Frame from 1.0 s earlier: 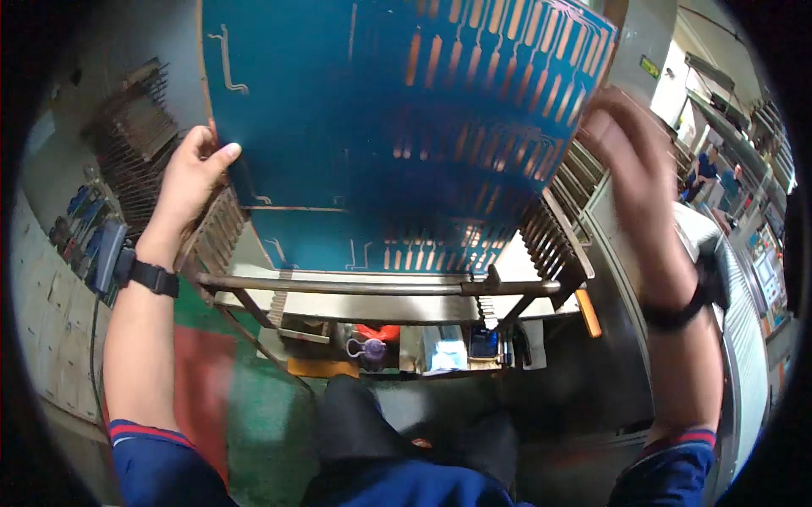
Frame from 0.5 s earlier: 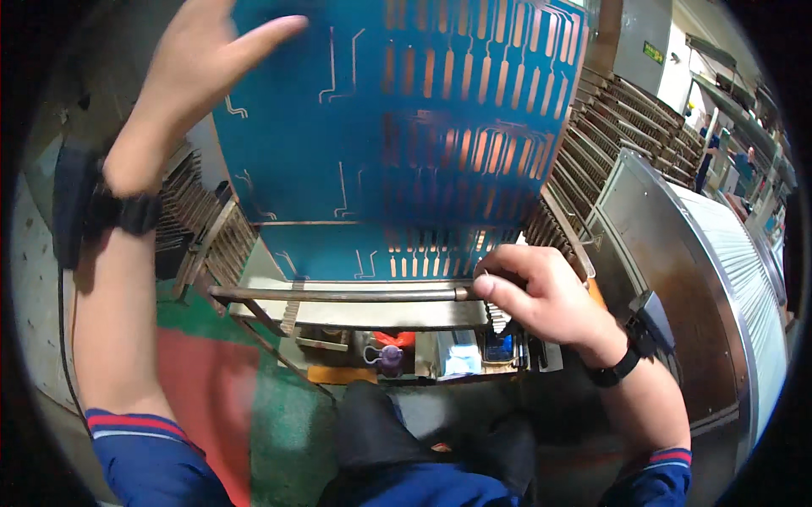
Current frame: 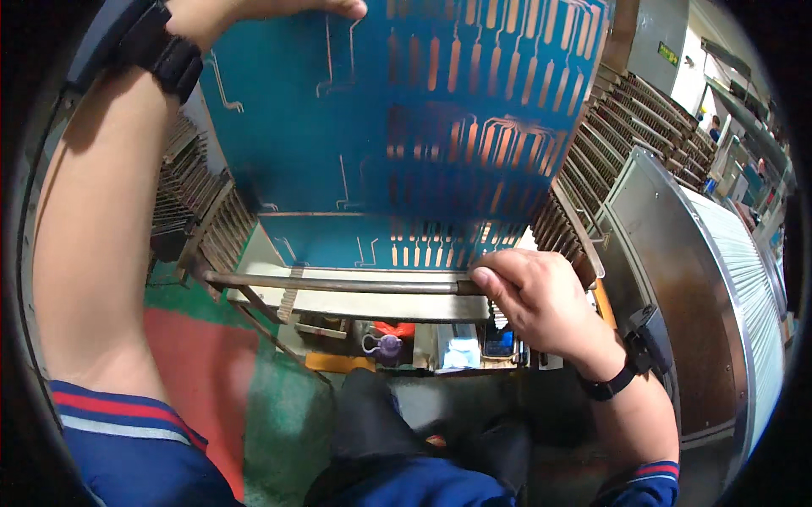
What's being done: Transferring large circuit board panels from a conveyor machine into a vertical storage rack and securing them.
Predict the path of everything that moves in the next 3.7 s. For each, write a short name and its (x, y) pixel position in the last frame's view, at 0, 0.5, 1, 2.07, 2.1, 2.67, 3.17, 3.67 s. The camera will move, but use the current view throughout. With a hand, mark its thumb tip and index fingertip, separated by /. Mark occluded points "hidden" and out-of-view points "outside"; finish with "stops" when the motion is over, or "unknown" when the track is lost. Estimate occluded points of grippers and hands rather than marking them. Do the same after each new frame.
large teal circuit board panel with copper traces: (396, 95) (390, 176) (404, 187) (418, 183) stops
slotted metal panel storage rack: (391, 274) (391, 274) (391, 274) (424, 259) (425, 258) (420, 264) (461, 259) (515, 264)
left hand: (357, 16)/outside (347, 107)/(353, 40) (342, 144)/(366, 78) (475, 297)/(444, 281) (476, 297)/(445, 281) (463, 302)/(439, 286) (496, 278)/(468, 273) (460, 260)/(446, 259)
right hand: (478, 277)/(490, 279) (486, 276)/(493, 277) (482, 268)/(486, 270) (558, 255)/(558, 249) (543, 265)/(544, 259) (496, 274)/(500, 275) (502, 276)/(502, 267) (526, 258)/(520, 255)

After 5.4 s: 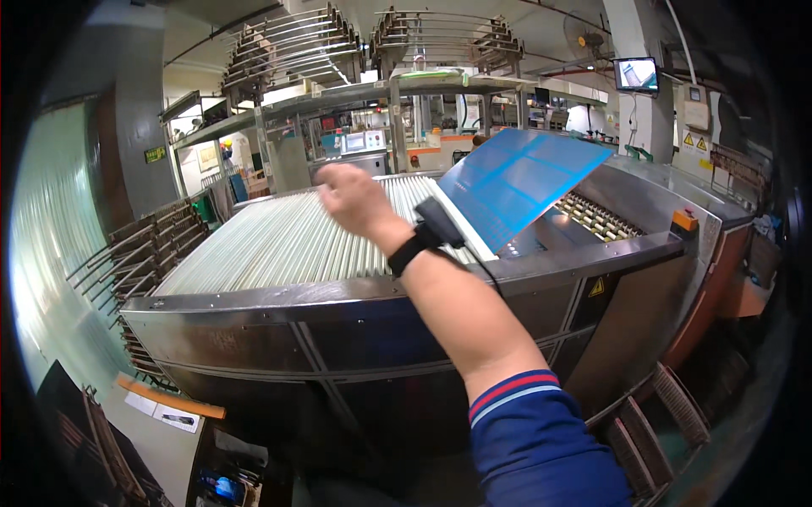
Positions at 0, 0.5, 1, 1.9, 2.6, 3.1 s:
right hand: (324, 188)/(324, 182) (339, 224)/(345, 212) (243, 315)/(229, 285) (186, 303)/(173, 273) (182, 308)/(172, 280) (212, 289)/(193, 264)

